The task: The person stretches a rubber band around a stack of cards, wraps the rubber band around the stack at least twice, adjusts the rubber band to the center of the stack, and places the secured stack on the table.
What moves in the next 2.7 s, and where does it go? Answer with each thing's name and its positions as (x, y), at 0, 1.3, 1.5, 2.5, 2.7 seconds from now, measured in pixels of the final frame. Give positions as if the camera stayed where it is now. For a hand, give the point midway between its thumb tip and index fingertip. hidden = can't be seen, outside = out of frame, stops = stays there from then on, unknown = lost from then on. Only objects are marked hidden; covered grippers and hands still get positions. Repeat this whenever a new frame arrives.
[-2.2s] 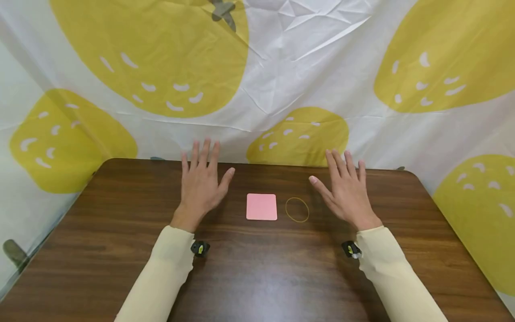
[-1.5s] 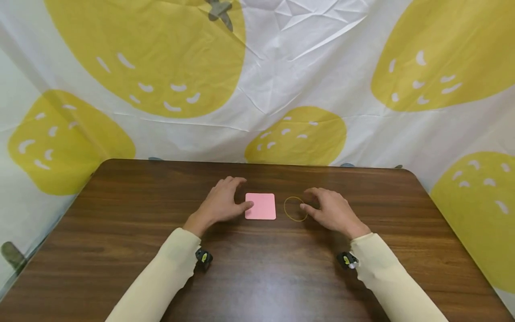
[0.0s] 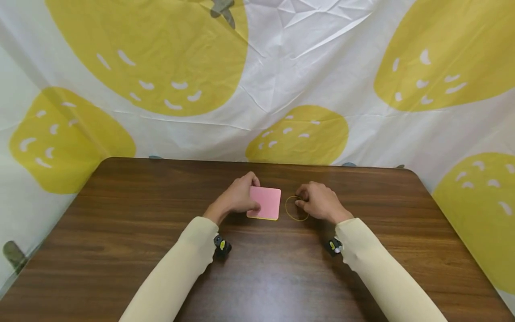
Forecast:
stack of pink cards: (264, 203) (268, 207) (268, 207) (263, 191) (262, 189)
yellow rubber band: (297, 207) (298, 210) (299, 210) (300, 178) (305, 181)
right hand: (298, 197) (299, 199) (299, 203) (306, 171) (304, 170)

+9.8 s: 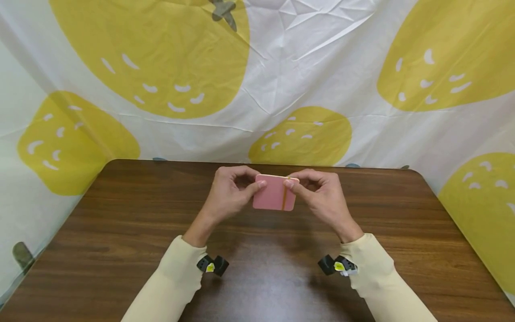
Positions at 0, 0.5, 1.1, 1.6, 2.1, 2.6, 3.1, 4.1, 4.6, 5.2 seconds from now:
stack of pink cards: (275, 192) (278, 193) (276, 192) (280, 195) (282, 193) (282, 196) (280, 190) (277, 176) (277, 172) (280, 171)
yellow rubber band: (285, 194) (287, 195) (285, 193) (287, 197) (287, 195) (287, 197) (285, 191) (280, 176) (281, 172) (282, 171)
right hand: (288, 181) (286, 180) (288, 180) (283, 182) (286, 180) (283, 181) (288, 179) (289, 181) (283, 191) (280, 192)

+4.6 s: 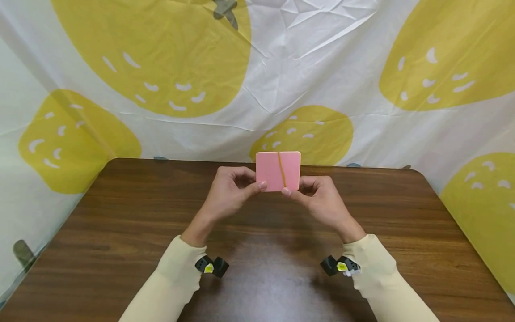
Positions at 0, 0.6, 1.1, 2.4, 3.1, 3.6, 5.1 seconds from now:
stack of pink cards: (278, 172) (281, 170) (280, 170) (277, 174) (274, 181) (273, 189) (266, 200)
yellow rubber band: (282, 171) (283, 170) (281, 169) (277, 174) (275, 181) (273, 189) (267, 200)
left hand: (267, 183) (269, 182) (269, 183) (267, 186) (265, 178) (262, 187) (263, 199)
right hand: (284, 190) (280, 192) (283, 189) (289, 178) (286, 179) (284, 188) (274, 200)

